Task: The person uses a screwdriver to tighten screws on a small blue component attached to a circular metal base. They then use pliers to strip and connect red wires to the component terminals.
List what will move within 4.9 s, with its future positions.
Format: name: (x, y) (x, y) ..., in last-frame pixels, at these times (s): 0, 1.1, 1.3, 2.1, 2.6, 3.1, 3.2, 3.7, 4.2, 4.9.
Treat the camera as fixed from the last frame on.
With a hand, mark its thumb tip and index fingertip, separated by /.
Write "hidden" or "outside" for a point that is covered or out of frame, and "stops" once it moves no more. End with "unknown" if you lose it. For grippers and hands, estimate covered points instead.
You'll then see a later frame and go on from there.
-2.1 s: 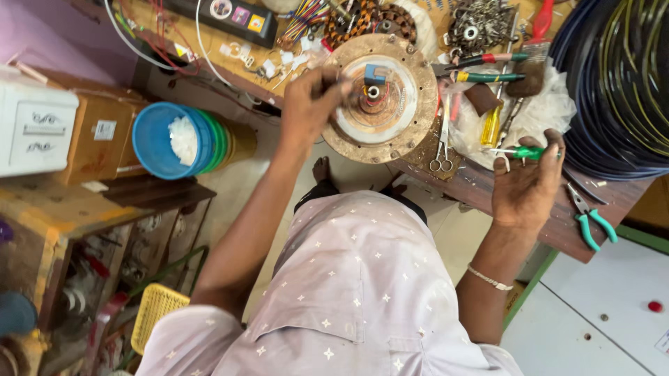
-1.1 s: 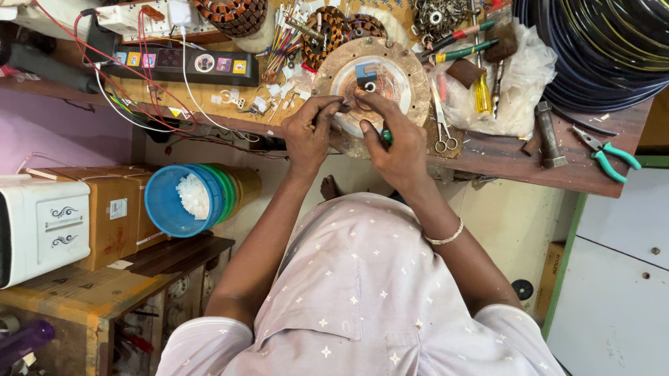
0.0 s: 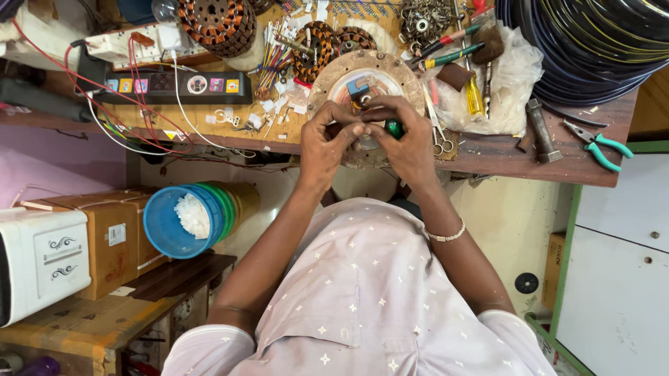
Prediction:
green-handled screwdriver: (393, 128) (419, 112) (423, 113) (419, 122) (404, 96) (401, 93) (401, 94) (406, 91) (410, 92) (459, 118)
left hand: (362, 126)/(356, 126) (379, 105)/(376, 81) (383, 103)/(388, 79) (379, 104)/(377, 67) (351, 95)/(347, 78) (361, 90)/(356, 58) (366, 91)/(365, 69) (368, 97)/(342, 43) (373, 102)/(354, 45) (375, 112)/(352, 38)
right hand: (364, 127)/(372, 101) (392, 98)/(408, 91) (398, 98)/(413, 94) (398, 107)/(402, 97) (392, 86)/(388, 80) (389, 85)/(385, 78) (389, 86)/(385, 79) (391, 83)/(402, 71) (385, 87)/(410, 50) (455, 114)/(480, 87)

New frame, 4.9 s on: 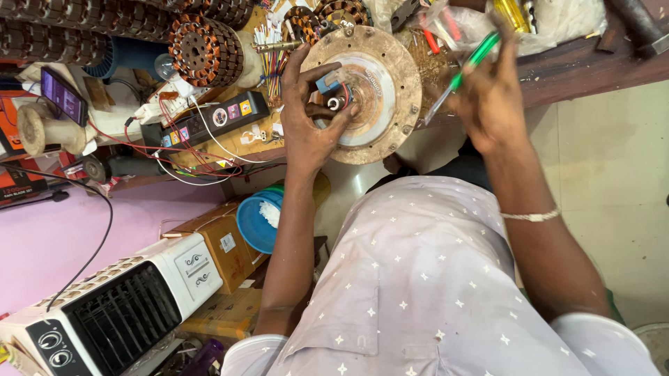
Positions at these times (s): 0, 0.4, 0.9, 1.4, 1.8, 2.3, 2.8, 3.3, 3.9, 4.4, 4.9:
green-handled screwdriver: (465, 71) (483, 47) (429, 64) (426, 70) (426, 62) (427, 55) (429, 48) (426, 59) (435, 53) (426, 60) (444, 66)
small blue capacitor with bracket: (328, 84) (331, 81) (332, 78) (332, 79) (330, 77) (330, 76) (332, 76) (336, 77) (339, 78) (339, 79) (350, 71)
left hand: (358, 108)/(303, 48) (359, 108)/(304, 47) (352, 102)/(304, 62) (350, 107)/(305, 60) (348, 104)/(307, 59) (349, 104)/(307, 56) (352, 103)/(310, 58) (356, 105)/(312, 59) (358, 105)/(316, 57) (357, 107)/(316, 55) (365, 113)/(322, 40)
right hand: (455, 71)/(484, 22) (480, 40)/(517, 26) (420, 62)/(460, 32) (412, 75)/(461, 26) (411, 72)/(444, 32) (410, 61)/(449, 17) (415, 53)/(454, 1) (410, 65)/(449, 11) (415, 58)/(456, 6) (409, 69)/(450, 19) (460, 46)/(461, 54)

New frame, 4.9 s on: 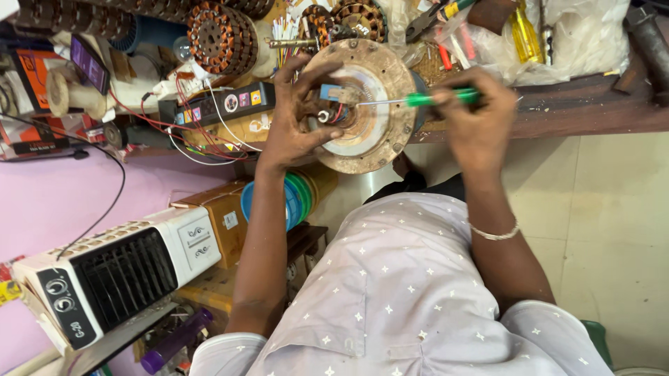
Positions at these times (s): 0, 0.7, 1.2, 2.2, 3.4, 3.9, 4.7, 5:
green-handled screwdriver: (423, 99) (400, 125) (399, 109) (393, 108) (379, 117) (393, 97) (416, 90) (456, 90)
left hand: (343, 135)/(307, 60) (342, 119)/(334, 109) (338, 120)/(332, 112) (330, 126)/(327, 110) (331, 133)/(329, 117) (335, 124)/(331, 108) (345, 129)/(338, 123) (358, 135)/(355, 129)
right hand: (437, 85)/(443, 88) (394, 129)/(400, 114) (390, 115)/(393, 101) (382, 111)/(407, 119) (375, 130)/(387, 105) (380, 108)/(399, 89) (405, 91)/(413, 80) (460, 103)/(457, 104)

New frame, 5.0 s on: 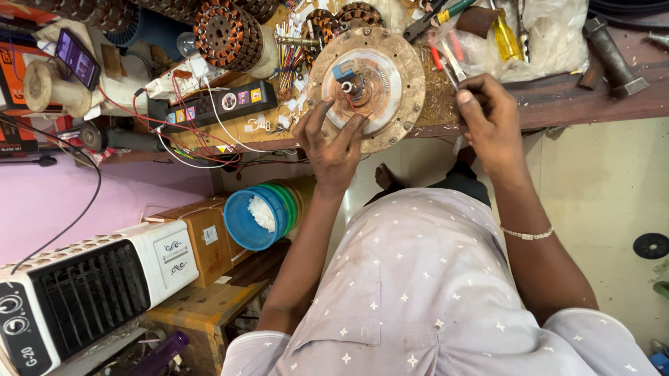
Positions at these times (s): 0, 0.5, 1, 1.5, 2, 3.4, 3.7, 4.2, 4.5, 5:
green-handled screwdriver: (456, 81) (447, 93) (418, 83) (412, 85) (411, 90) (405, 87) (403, 92) (409, 88) (404, 88) (402, 88)
small blue capacitor with bracket: (343, 72) (343, 72) (346, 70) (344, 77) (342, 78) (336, 80) (337, 79) (338, 79) stops
left hand: (362, 126)/(361, 118) (319, 93)/(315, 71) (364, 98)/(357, 42) (360, 113)/(362, 64) (359, 115)/(358, 61) (350, 114)/(353, 65) (351, 113)/(353, 66) (353, 115)/(354, 68) stops
right hand: (460, 93)/(456, 95) (445, 103)/(452, 75) (415, 88)/(418, 78) (409, 91)/(413, 78) (406, 101)/(417, 77) (396, 97)/(411, 80) (400, 89)/(407, 78) (398, 96)/(415, 78) (397, 92)/(413, 80) (404, 96)/(384, 51)

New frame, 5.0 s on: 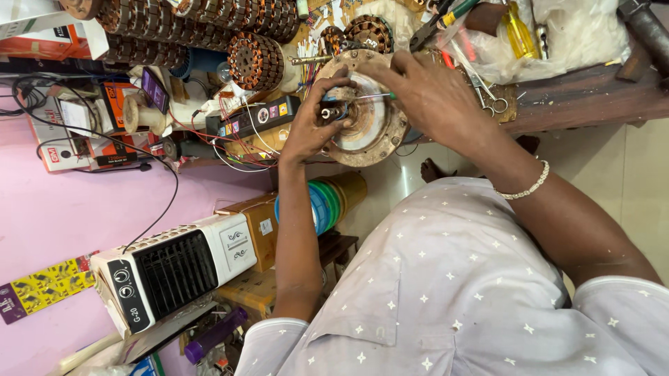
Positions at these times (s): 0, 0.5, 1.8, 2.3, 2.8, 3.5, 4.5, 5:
green-handled screwdriver: (389, 96) (413, 118) (385, 89) (378, 88) (380, 95) (378, 90) (382, 83) (385, 75)
small blue capacitor with bracket: (334, 95) (322, 95) (325, 92) (327, 85) (335, 83) stops
left hand: (352, 127)/(347, 81) (343, 110)/(314, 74) (352, 107)/(319, 63) (352, 112)/(331, 68) (357, 108)/(322, 54) (356, 106)/(336, 61) (359, 112)/(339, 67) (360, 107)/(341, 69)
right hand: (394, 103)/(366, 64) (392, 120)/(389, 114) (358, 95)/(358, 90) (357, 91)/(359, 86) (364, 98)/(364, 89) (365, 96)/(369, 88) (368, 89)/(376, 73) (371, 78)/(380, 56)

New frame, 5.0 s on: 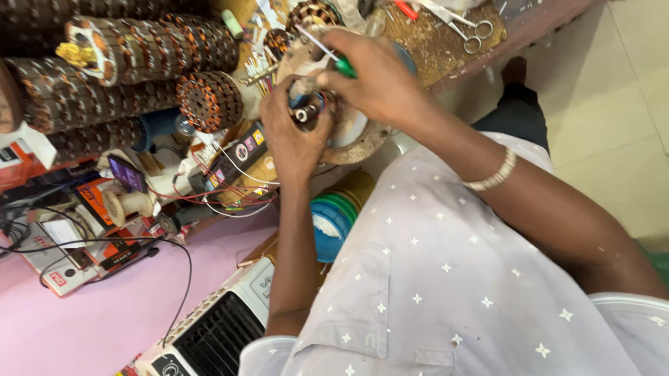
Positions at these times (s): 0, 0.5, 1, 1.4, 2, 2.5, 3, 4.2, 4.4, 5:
green-handled screwdriver: (340, 64) (444, 26) (403, 24) (373, 44) (362, 51) (358, 45) (357, 49) stops
left hand: (330, 105)/(294, 76) (322, 101)/(292, 83) (324, 101)/(299, 77) (323, 100)/(297, 80) (322, 98)/(295, 81) (320, 97)/(294, 81) (317, 98)/(291, 81) (320, 98)/(295, 81) (323, 97)/(297, 79) (330, 99)/(306, 78)
right hand: (326, 73)/(326, 47) (438, 51)/outside (402, 4)/outside (362, 42)/outside (351, 62)/(376, 30) (337, 48)/(364, 5) (341, 51)/(359, 4) (347, 62)/(358, 2) (348, 57)/(360, 0) (348, 62)/outside

